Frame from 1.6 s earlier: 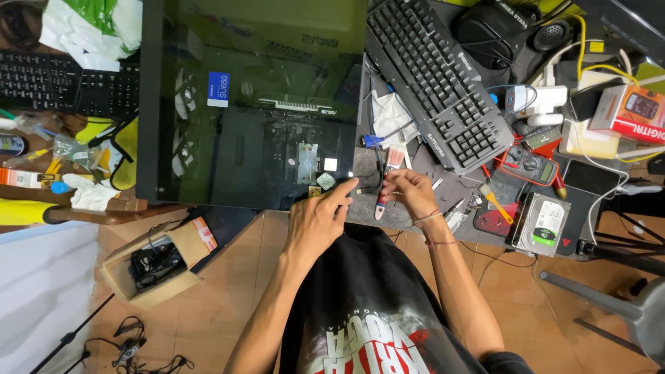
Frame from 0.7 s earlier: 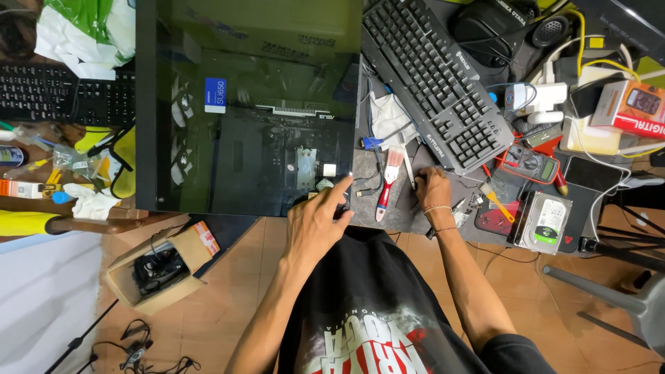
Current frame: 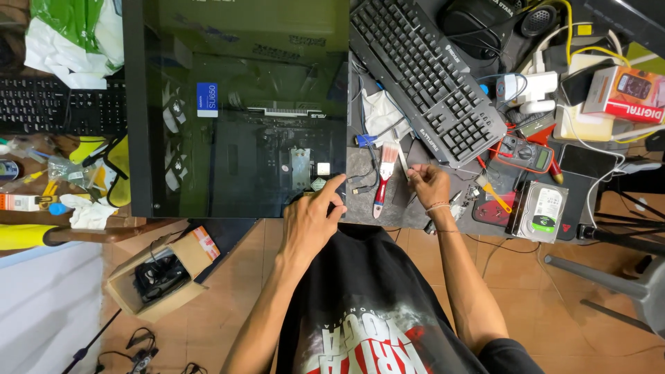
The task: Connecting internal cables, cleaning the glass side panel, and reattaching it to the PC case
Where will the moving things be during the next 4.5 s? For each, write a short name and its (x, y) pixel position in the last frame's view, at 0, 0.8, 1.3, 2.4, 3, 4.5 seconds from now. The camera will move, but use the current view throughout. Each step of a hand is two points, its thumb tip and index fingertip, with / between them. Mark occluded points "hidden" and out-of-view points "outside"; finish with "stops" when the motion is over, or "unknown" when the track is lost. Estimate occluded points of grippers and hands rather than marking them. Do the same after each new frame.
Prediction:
small black thumbscrew: hidden hidden (292, 201) outside outside outside
small black thumbscrew: (410, 178) (405, 184) (324, 189) (159, 18) (196, 1) (201, 8)
left hand: (341, 210)/(344, 178) (351, 212)/(355, 187) (312, 202)/(307, 189) outside outside outside
right hand: (407, 172)/(411, 169) (404, 178)/(403, 176) (327, 191)/(318, 188) (159, 14)/(162, 8) outside (203, 6)/(205, 2)

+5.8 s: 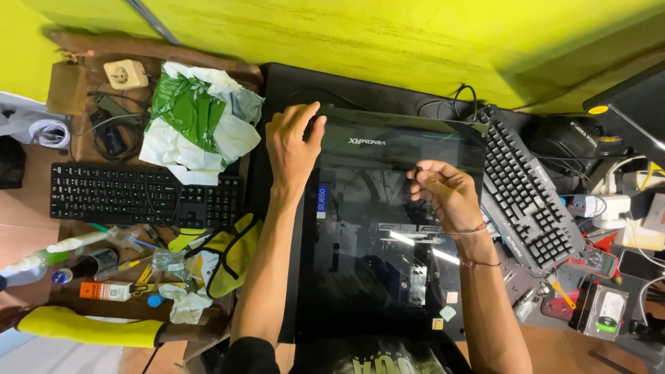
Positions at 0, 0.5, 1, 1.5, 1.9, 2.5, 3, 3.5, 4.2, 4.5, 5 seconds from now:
small black thumbscrew: (417, 171) (416, 173) (432, 162) (425, 144) (482, 137) (484, 131) (484, 134) (484, 129) (481, 129) (478, 130) (466, 132)
right hand: (421, 173)/(416, 166) (421, 177)/(417, 168) (429, 166)/(434, 160) (423, 148)/(426, 144) (481, 143)/(488, 134) (482, 138)/(491, 129) (482, 141)/(490, 131) (481, 135)/(486, 125) (480, 131)/(488, 130) (476, 132)/(485, 129) (457, 138)/(471, 135)

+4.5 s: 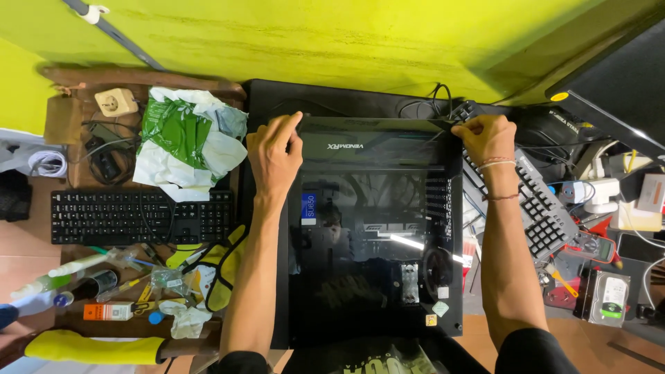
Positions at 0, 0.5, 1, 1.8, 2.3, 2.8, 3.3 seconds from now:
small black thumbscrew: (456, 126) (442, 129) (460, 126) (462, 123) (461, 124) stops
right hand: (454, 128)/(462, 124) (434, 135)/(448, 131) (461, 131)/(466, 127) (462, 127)/(465, 129) (464, 128)/(469, 135) (455, 129)/(460, 129) (455, 125)/(468, 132)

